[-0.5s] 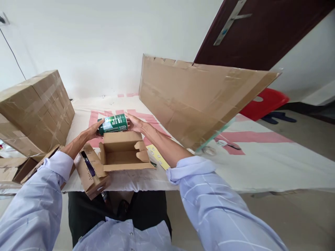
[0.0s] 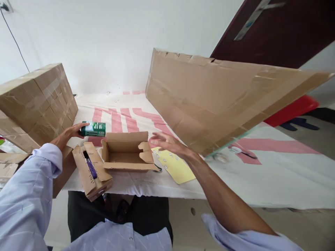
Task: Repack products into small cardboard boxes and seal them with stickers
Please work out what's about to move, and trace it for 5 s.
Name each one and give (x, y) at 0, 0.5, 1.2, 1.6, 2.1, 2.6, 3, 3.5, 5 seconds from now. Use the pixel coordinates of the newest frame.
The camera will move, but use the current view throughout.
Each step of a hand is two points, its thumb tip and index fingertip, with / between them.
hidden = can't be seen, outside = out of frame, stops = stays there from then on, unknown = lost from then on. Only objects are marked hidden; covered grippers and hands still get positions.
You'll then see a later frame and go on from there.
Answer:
green can: (106, 123) (94, 121) (93, 113) (91, 107) stops
small cardboard box: (127, 153) (120, 149) (98, 127) (86, 114) stops
small cardboard box: (92, 170) (92, 170) (92, 170) (92, 170) (99, 176) (117, 172) (111, 170) (107, 169) (108, 164)
purple soft pack: (92, 168) (92, 168) (92, 168) (92, 168) (96, 167) (102, 166) (106, 165) (102, 166) hidden
crumpled wad of clear tape: (200, 161) (200, 161) (200, 161) (200, 161) (200, 161) (200, 161) (200, 161) (200, 161) (201, 153)
right hand: (147, 141)/(147, 136) (133, 138)/(136, 142) (127, 140)/(125, 139) (123, 169)/(120, 162) (104, 193)/(109, 178) (135, 167)/(130, 163) (129, 158)/(125, 155) (111, 165)/(112, 164) (206, 150)/(207, 155)

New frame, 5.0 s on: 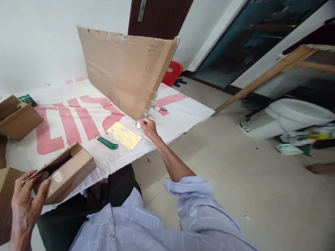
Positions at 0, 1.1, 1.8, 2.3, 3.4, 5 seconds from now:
small cardboard box: (64, 174) (63, 173) (64, 174) (64, 174) (83, 173) (80, 180)
crumpled wad of clear tape: (139, 125) (138, 127) (136, 128) (136, 128) hidden (133, 135)
left hand: (47, 181)/(45, 174) (47, 180)/(44, 174) (46, 180)/(44, 175) (47, 180)/(45, 175) (53, 186)/(55, 178) (45, 190)/(38, 168)
right hand: (139, 122)/(141, 125) (138, 126)/(139, 126) (136, 127)/(136, 127) (134, 130)/(136, 130) (89, 155)/(85, 146) (70, 159)/(75, 160)

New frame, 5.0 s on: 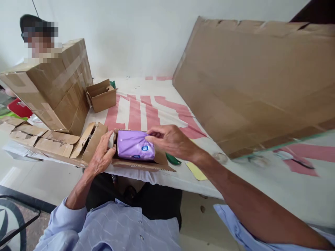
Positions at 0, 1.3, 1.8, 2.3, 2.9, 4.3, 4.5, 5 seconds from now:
small cardboard box: (137, 160) (137, 155) (137, 155) (137, 155) (137, 155) (114, 114) (113, 111) (104, 94)
purple soft pack: (136, 145) (119, 109) (120, 113) (121, 92) (127, 110) hidden hidden hidden
left hand: (112, 149)/(114, 131) (118, 115)/(114, 112) (118, 118)/(114, 115) (115, 102)/(114, 94) (119, 115)/(122, 102) (109, 117)/(115, 113) (110, 113)/(114, 111) (104, 96)/(103, 82)
right hand: (144, 138)/(146, 142) (128, 95)/(120, 105) (128, 103)/(121, 112) (134, 79)/(123, 89) (141, 118)/(139, 98) (137, 120)/(135, 117) (147, 141)/(143, 138) (145, 158)/(140, 153)

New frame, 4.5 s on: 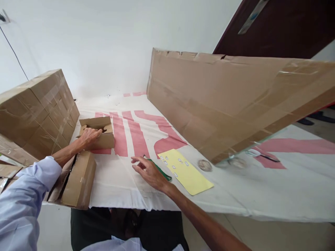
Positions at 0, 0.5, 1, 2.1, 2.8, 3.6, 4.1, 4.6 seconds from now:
small cardboard box: (98, 135) (86, 120) (85, 124) stops
small cardboard box: (76, 179) (76, 179) (79, 182) (113, 185) (113, 183) (111, 186) (111, 192) (111, 190)
green utility knife: (161, 172) (161, 172) (161, 172) (157, 171) (151, 163) (146, 179) (141, 190) (141, 190)
left hand: (95, 138)/(99, 135) (86, 122)/(83, 110) (93, 168)/(92, 155) (91, 193)/(85, 178) (98, 207)/(89, 170) (97, 208)/(94, 175) (100, 197)/(94, 172) (98, 193)/(93, 177)
right hand: (134, 166)/(130, 161) (135, 185)/(130, 178) (130, 187)/(125, 181) (162, 182)/(161, 176) (154, 166)/(157, 165) (125, 181)/(121, 176) (118, 219)/(120, 219) (109, 169)/(108, 171)

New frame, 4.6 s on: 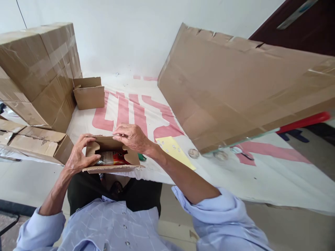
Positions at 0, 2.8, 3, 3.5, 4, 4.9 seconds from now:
small cardboard box: (111, 155) (111, 152) (112, 152) (113, 155) (113, 153) (111, 148)
red snack bag: (111, 158) (111, 154) (113, 156) (107, 157) (107, 150) (107, 95)
left hand: (100, 155)/(97, 142) (99, 162)/(94, 139) (98, 165)/(92, 136) (99, 177)/(93, 137) (99, 172)/(92, 135) (96, 98)/(88, 100)
right hand: (113, 137)/(111, 139) (187, 139)/(183, 136) (163, 132)/(159, 128) (115, 158)/(113, 154) (118, 150)/(117, 151) (123, 94)/(115, 95)

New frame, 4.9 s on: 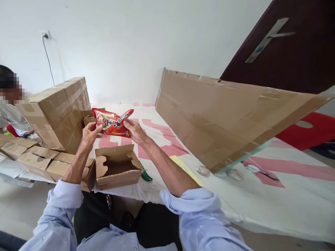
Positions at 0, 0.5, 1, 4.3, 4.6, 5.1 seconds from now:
small cardboard box: (68, 168) (68, 168) (68, 168) (68, 168) (98, 167) (121, 168)
red snack bag: (112, 122) (113, 134) (113, 137) hidden hidden hidden
green utility knife: (146, 176) (146, 176) (146, 176) (148, 165) (150, 167) (154, 162)
left hand: (104, 125)/(98, 126) (104, 131)/(103, 133) (105, 133)/(104, 134) unknown
right hand: (123, 121)/(119, 122) (118, 130)/(120, 132) (119, 133)/(120, 135) (151, 173)/(153, 173) (153, 174)/(155, 175) (156, 166)/(157, 169)

